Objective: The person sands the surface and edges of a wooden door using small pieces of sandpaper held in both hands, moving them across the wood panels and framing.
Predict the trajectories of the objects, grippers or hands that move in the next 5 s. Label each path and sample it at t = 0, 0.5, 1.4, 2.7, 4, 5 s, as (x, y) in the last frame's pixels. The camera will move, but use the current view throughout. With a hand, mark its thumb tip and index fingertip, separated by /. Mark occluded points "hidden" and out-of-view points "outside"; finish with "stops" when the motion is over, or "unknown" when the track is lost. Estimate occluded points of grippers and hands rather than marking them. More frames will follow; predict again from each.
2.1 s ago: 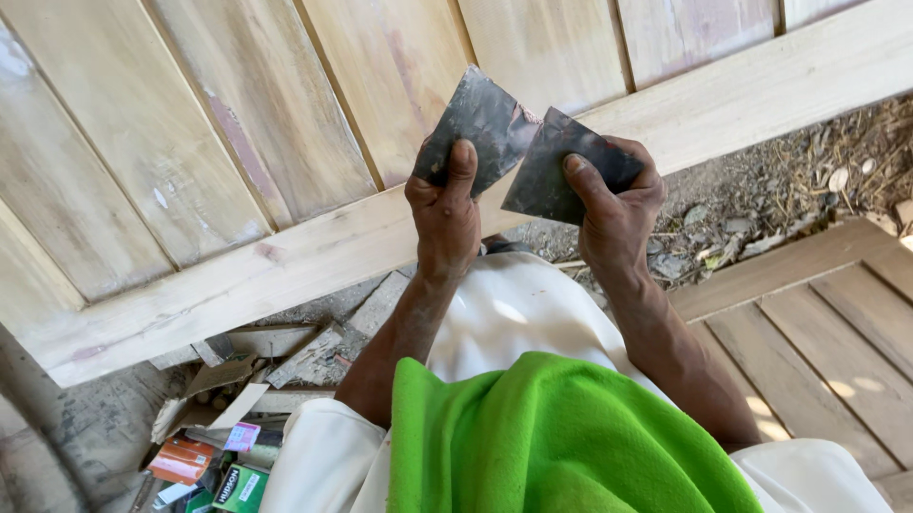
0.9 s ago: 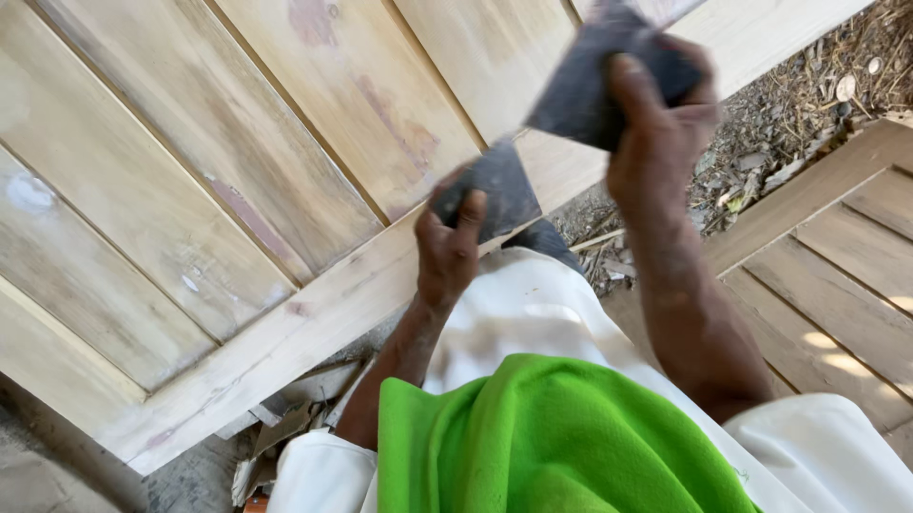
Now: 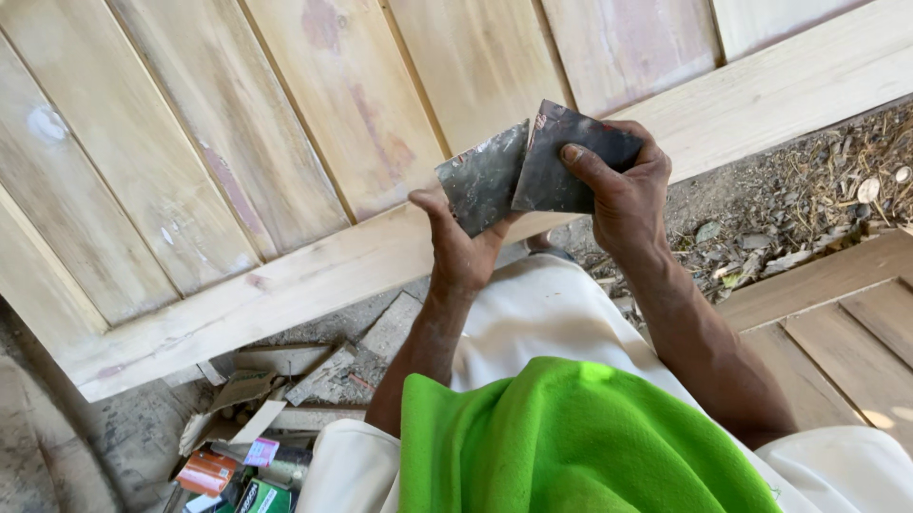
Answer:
mottled gray metal scraper blade: (482, 178) (563, 179) (586, 211) (611, 242) (634, 250) outside
dark metal scraper blade: (571, 160) (644, 155) (668, 181) (687, 210) (713, 243) outside
left hand: (415, 193)/(485, 153) (521, 179)/(590, 164) (564, 206)/(617, 197) (591, 236)/(636, 239) (660, 269)/(665, 230) outside
right hand: (569, 152)/(586, 129) (645, 145)/(660, 126) (648, 193)/(655, 168) (670, 214)/(676, 200) (701, 231)/(721, 219) outside

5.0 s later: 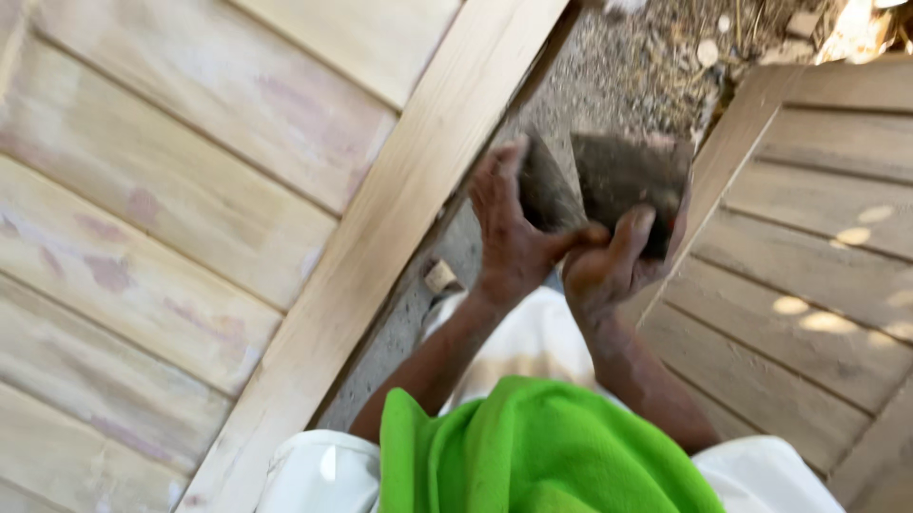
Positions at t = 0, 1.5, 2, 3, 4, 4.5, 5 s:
mottled gray metal scraper blade: (546, 185) (726, 8) outside (649, 82) (660, 103) (680, 81) (637, 100)
dark metal scraper blade: (628, 185) outside (743, 14) (761, 102) (746, 115) (788, 48) (700, 96)
left hand: (607, 232)/(518, 136) (748, 80)/outside (722, 75)/outside (675, 119)/(619, 41) (671, 148)/(652, 58) (662, 46)/(686, 78) (609, 71)/(632, 85)
right hand: (647, 208)/(672, 174) outside (744, 17)/(729, 34) (745, 97)/(744, 91) (749, 103)/(735, 100) (831, 36)/(812, 42) (712, 90)/(715, 77)

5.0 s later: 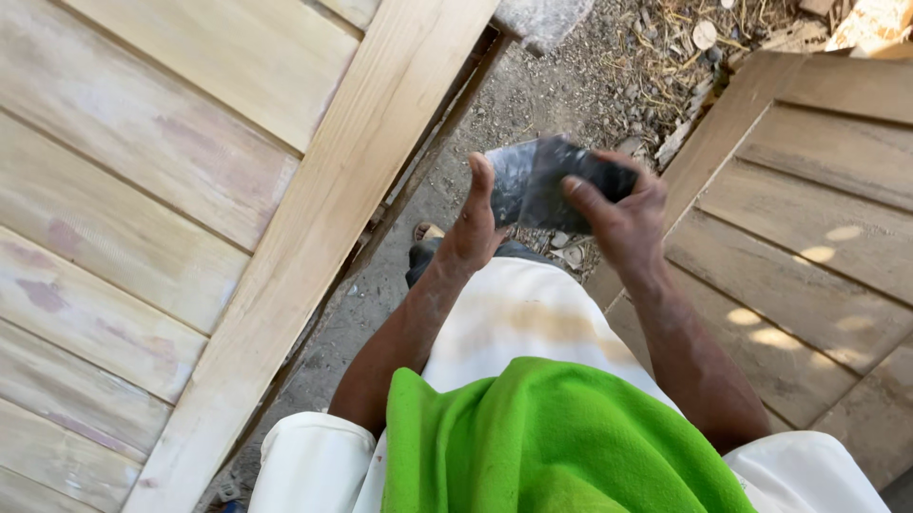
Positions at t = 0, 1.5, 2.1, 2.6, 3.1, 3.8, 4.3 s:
mottled gray metal scraper blade: (511, 182) (247, 151) (311, 51) outside outside (413, 32) (498, 56)
dark metal scraper blade: (571, 185) (403, 239) (475, 99) outside outside outside outside
left hand: (467, 164)/(519, 157) (186, 185)/(295, 121) (229, 105)/(361, 24) outside (328, 9)/outside (473, 72)/outside (550, 105)/(477, 3)
right hand: (578, 184)/(590, 164) (401, 218)/(434, 206) (472, 55)/(483, 63) outside outside outside (560, 39)/(530, 24)

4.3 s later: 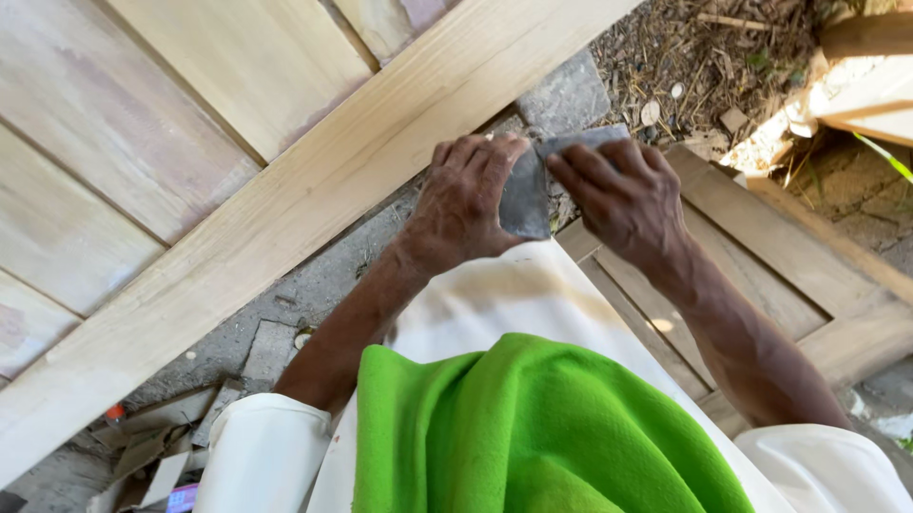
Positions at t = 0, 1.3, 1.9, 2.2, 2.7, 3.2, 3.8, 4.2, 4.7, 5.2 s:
mottled gray metal scraper blade: (524, 192) (750, 114) (605, 145) (564, 125) (554, 115) (554, 133) (571, 130) (553, 103) (544, 101) (529, 115)
dark metal scraper blade: (582, 144) (820, 182) (802, 111) (669, 138) (601, 145) (605, 145) (690, 138) (591, 140) (577, 130) (565, 103)
left hand: (552, 251)/(522, 142) (765, 177)/(753, 79) (610, 145)/(595, 136) (573, 149)/(561, 143) (561, 151)/(564, 144) (572, 147)/(575, 150) (569, 163)/(561, 163) (543, 148)/(564, 143) (555, 144)/(553, 146) (530, 154)/(536, 151)
right hand: (575, 185)/(556, 163) (807, 187)/(832, 177) (827, 106)/(822, 111) (673, 141)/(662, 144) (600, 143)/(595, 145) (598, 129)/(605, 94) (672, 142)/(675, 131) (599, 145)/(601, 143) (570, 126)/(574, 114) (560, 132)/(564, 119)

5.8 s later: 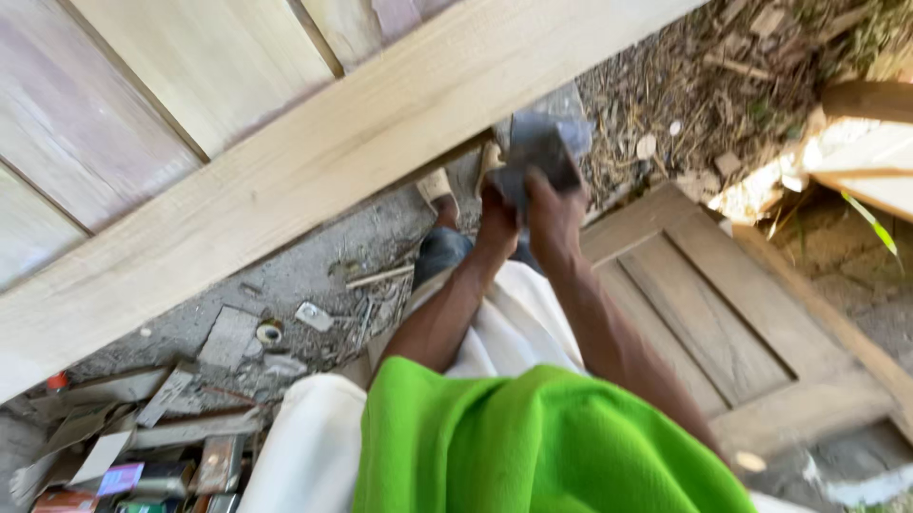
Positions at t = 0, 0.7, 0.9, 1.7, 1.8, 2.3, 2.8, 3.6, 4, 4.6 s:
mottled gray metal scraper blade: (542, 133) (513, 141) (506, 129) (528, 148) (514, 133) (525, 143) (528, 144) (515, 134) (517, 156) (523, 159)
dark metal scraper blade: (535, 170) (548, 147) (539, 151) (566, 154) (556, 145) (564, 155) (565, 150) (554, 138) (558, 134) (573, 128)
left hand: (515, 191)/(516, 189) (528, 188)/(525, 184) (526, 189)/(525, 186) (535, 184)/(542, 186) (535, 181)/(541, 191) (537, 170)/(554, 164) (559, 186)/(570, 182) (542, 187)/(549, 197) (542, 183)/(545, 180) (546, 175)/(551, 183)
right hand: (531, 176)/(542, 152) (536, 161)/(544, 149) (533, 149)/(543, 142) (555, 156)/(555, 158) (561, 157)/(559, 164) (561, 155)/(563, 147) (568, 145)/(570, 145) (554, 148)/(561, 138) (558, 153)/(563, 144) (570, 145)/(571, 151)

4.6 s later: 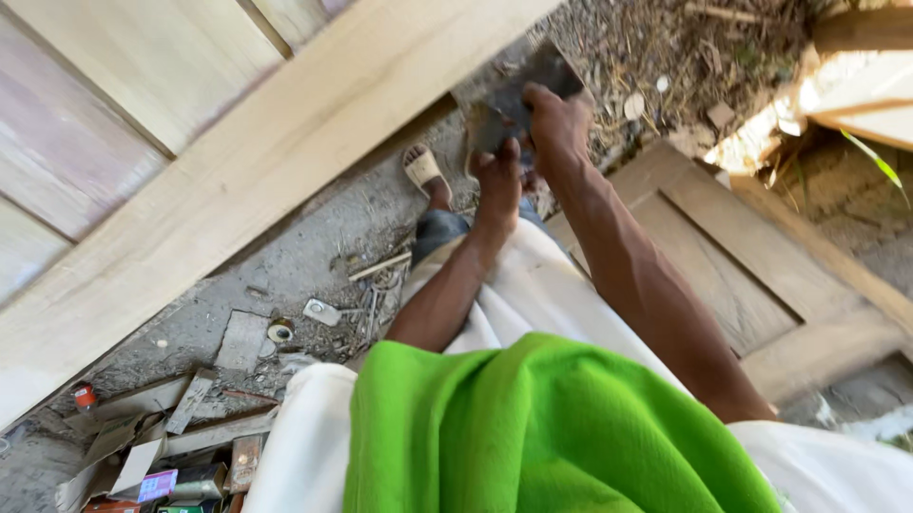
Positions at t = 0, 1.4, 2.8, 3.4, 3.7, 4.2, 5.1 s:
mottled gray metal scraper blade: (491, 124) (494, 134) (479, 124) (478, 120) (475, 124) (437, 195) (451, 146)
dark metal scraper blade: (536, 86) (564, 98) (515, 131) (515, 136) (516, 129) (571, 103) (569, 77)
left hand: (515, 137)/(522, 145) (508, 154)/(504, 145) (501, 161)/(508, 153) (486, 163)/(496, 164) (477, 162)/(492, 162) (433, 212)/(424, 229) (419, 159)/(409, 149)
right hand: (534, 103)/(537, 110) (555, 95)/(557, 96) (509, 127)/(519, 99) (505, 122)/(516, 93) (511, 116)/(516, 106) (567, 108)/(564, 113) (590, 74)/(589, 97)

